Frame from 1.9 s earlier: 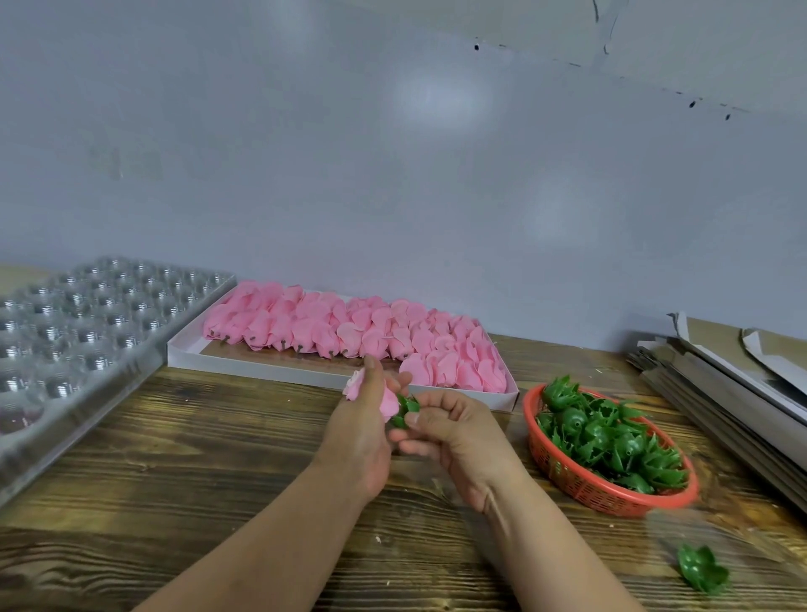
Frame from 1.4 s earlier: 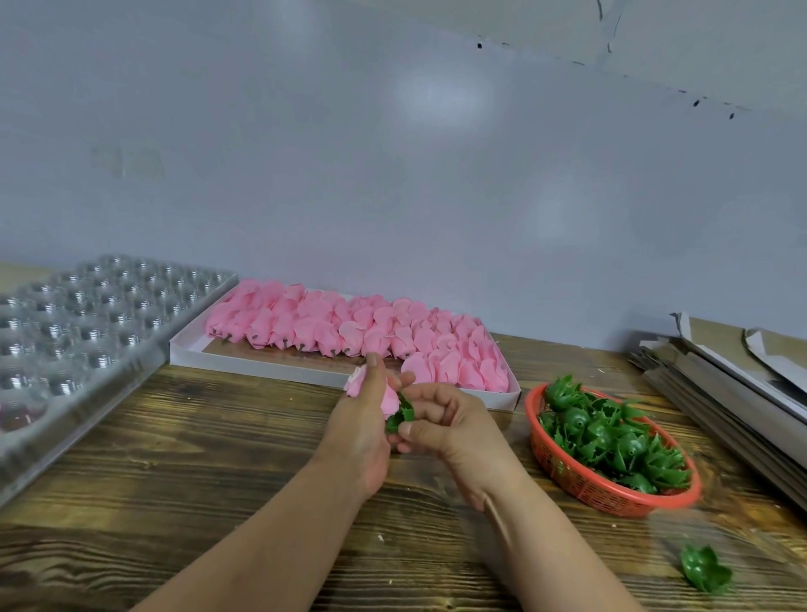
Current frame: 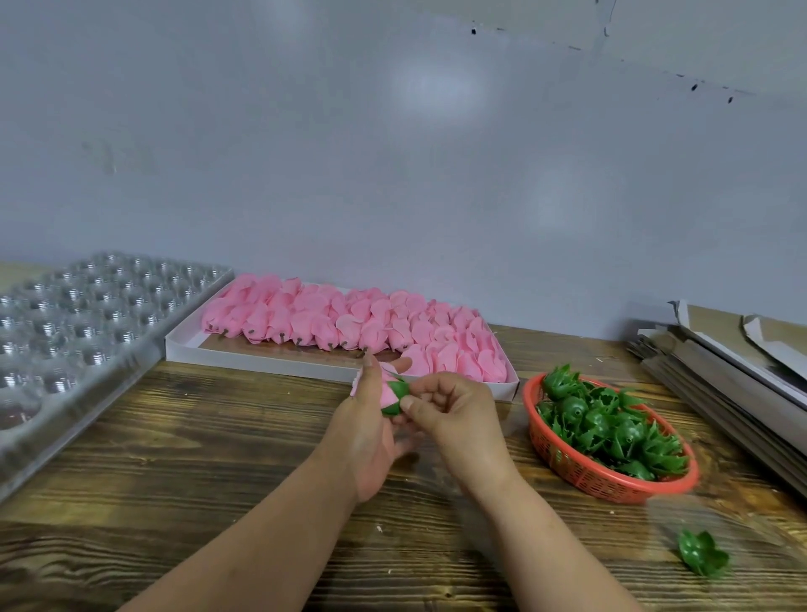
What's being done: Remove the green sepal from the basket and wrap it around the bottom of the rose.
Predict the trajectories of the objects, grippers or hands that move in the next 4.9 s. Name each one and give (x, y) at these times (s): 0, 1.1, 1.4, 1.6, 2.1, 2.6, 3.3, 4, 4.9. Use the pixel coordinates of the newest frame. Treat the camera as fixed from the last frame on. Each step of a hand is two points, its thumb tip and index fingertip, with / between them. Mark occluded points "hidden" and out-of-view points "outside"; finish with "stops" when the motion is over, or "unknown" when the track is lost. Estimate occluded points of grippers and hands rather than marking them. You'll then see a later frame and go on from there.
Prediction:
pink rose: (376, 389) (398, 370) (391, 379) (370, 374) (375, 370) (372, 373) (381, 370) (398, 385) (426, 419)
green plastic sepal: (396, 397) (412, 414) (417, 419) (394, 405) (402, 399) (404, 395) hidden hidden hidden
left hand: (370, 353)/(415, 359) (411, 357)/(448, 371) (433, 384)/(455, 381) (410, 365)/(433, 378) (414, 359)/(433, 373) (412, 362)/(436, 365) (429, 371)/(436, 376) (439, 401)/(441, 397) (460, 442)/(451, 429)
right hand: (401, 403)/(401, 391) (409, 381)/(412, 386) (404, 392)/(395, 401) (394, 401)/(388, 396) (384, 410)/(385, 391) (383, 404)/(382, 384) (385, 412)/(387, 398) (444, 397)/(440, 385) (416, 390)/(418, 395)

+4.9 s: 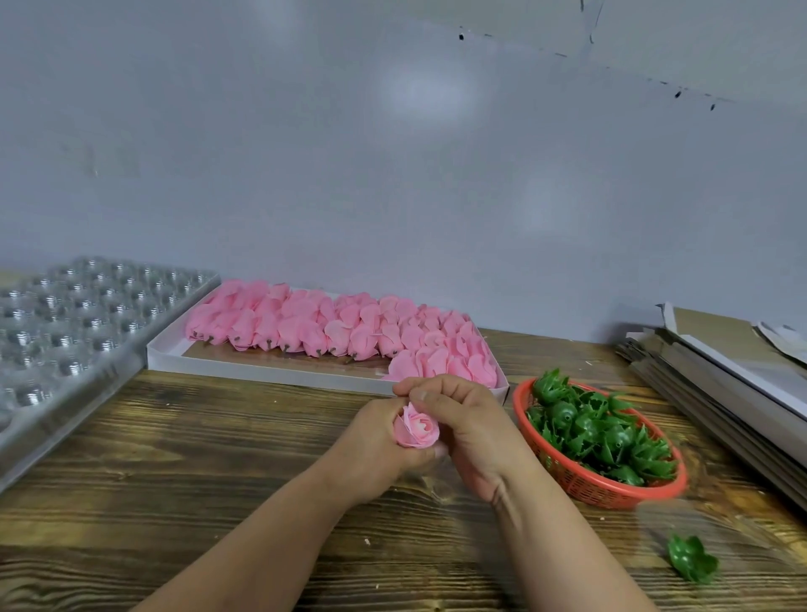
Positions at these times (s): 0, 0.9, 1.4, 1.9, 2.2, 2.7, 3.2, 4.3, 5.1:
pink rose: (415, 428) (400, 408) (401, 406) (395, 406) (389, 408) (385, 395) (384, 393) (378, 386) (374, 380)
left hand: (449, 451)/(441, 436) (434, 419)/(431, 400) (428, 419)/(429, 410) (403, 411)/(425, 413) (413, 411)/(433, 414) (415, 391)/(438, 403) (420, 400)/(428, 404) (437, 410)/(438, 391) (422, 390)/(432, 390)
right hand: (404, 398)/(406, 403) (405, 391)/(399, 397) (411, 383)/(401, 391) (383, 403)/(372, 387) (391, 407)/(377, 395) (392, 392)/(390, 403) (402, 403)/(405, 404) (382, 415)/(378, 397) (383, 417)/(365, 397)

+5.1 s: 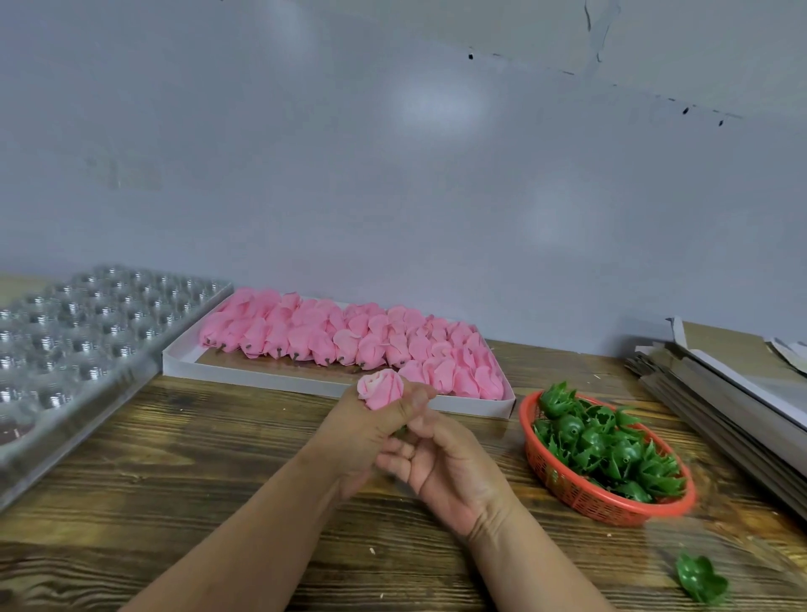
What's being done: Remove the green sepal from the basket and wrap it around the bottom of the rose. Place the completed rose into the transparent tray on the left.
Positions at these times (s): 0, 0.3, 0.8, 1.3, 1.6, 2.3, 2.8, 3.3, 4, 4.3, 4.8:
pink rose: (381, 390) (382, 387) (393, 394) (381, 393) (370, 380) (25, 275) hidden hidden hidden hidden hidden
left hand: (428, 401)/(438, 401) (438, 393)/(437, 397) (426, 397)/(446, 416) (414, 397)/(404, 415) (402, 371)/(384, 397) (10, 314)/(16, 323) unknown
right hand: (389, 427)/(372, 407) (385, 431)/(375, 413) (395, 430)/(390, 413) (415, 413)/(403, 425) (407, 427)/(404, 436) (412, 439)/(406, 446) unknown

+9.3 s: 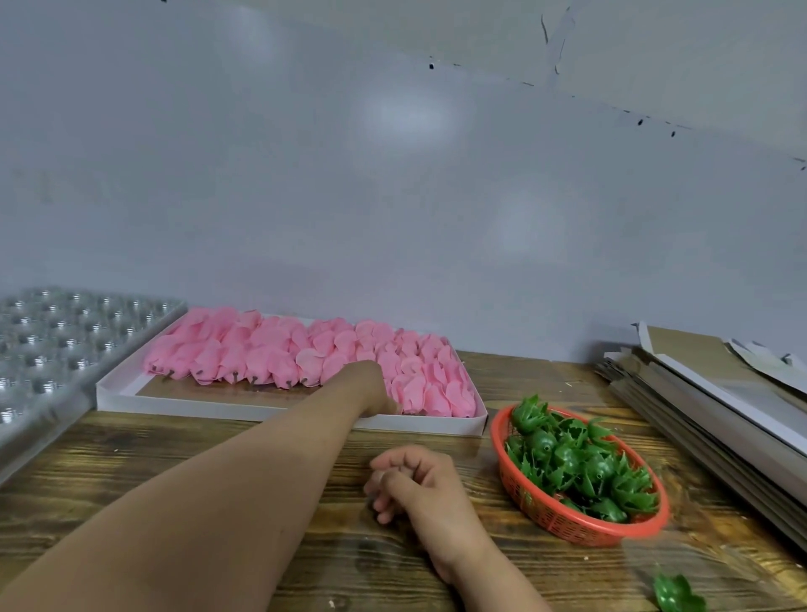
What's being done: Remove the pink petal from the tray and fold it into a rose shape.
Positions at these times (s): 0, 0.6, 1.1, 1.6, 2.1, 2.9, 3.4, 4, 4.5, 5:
pink petal piece: (391, 399) (393, 401) (368, 405) (369, 450) (364, 472) (408, 472) (391, 470) (382, 476) (412, 482) (407, 483)
left hand: (398, 404)/(375, 379) (394, 396)/(389, 395) (387, 380)/(382, 357) (377, 430)/(389, 432) (390, 452)/(383, 454) (427, 449)/(410, 445) (391, 455)/(395, 453) (386, 461)/(395, 467) (388, 431)/(372, 421) (437, 538)/(413, 387)
right hand: (378, 478)/(369, 470) (376, 479)/(367, 471) (380, 474)/(371, 468) (378, 466)/(391, 463) (363, 467)/(361, 465) (403, 460)/(409, 453) (407, 455)/(397, 461) (393, 473)/(382, 455) (425, 483)/(416, 483) (400, 508)/(390, 480)

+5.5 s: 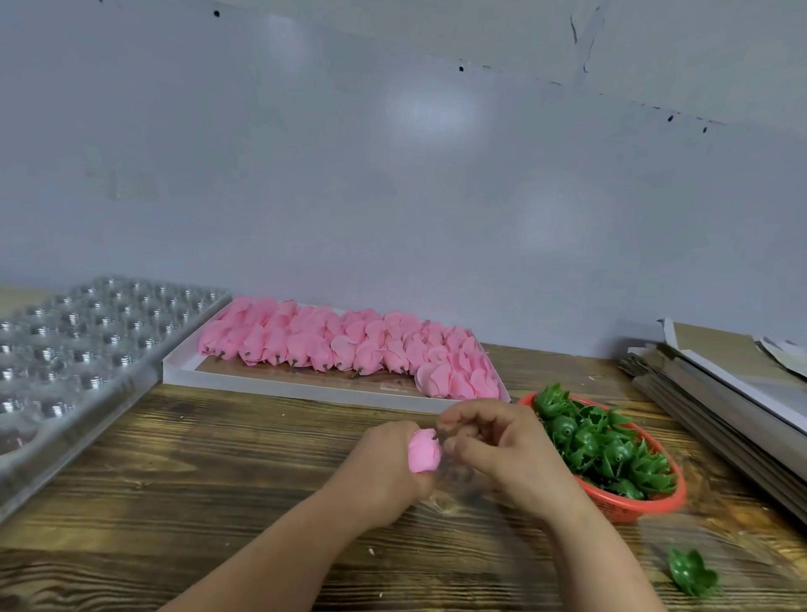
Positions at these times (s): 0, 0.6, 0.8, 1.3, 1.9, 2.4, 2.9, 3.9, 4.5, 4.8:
pink petal piece: (424, 450) (422, 450) (423, 456) (443, 399) (402, 409) (396, 403) (395, 409) stops
left hand: (432, 471)/(430, 460) (430, 488)/(433, 459) (424, 494)/(432, 448) (488, 471)/(470, 434) (444, 403)/(464, 409) (429, 389)/(452, 390) (427, 388)/(449, 397) (423, 388)/(436, 393) (425, 389)/(438, 394) (433, 391)/(447, 395)
right hand: (441, 444)/(436, 427) (423, 476)/(415, 435) (422, 481)/(409, 436) (442, 421)/(448, 410) (423, 415)/(409, 434) (397, 434)/(414, 403) (387, 448)/(400, 415) (391, 449)/(415, 421) (394, 441)/(399, 426) (397, 449)/(394, 416)

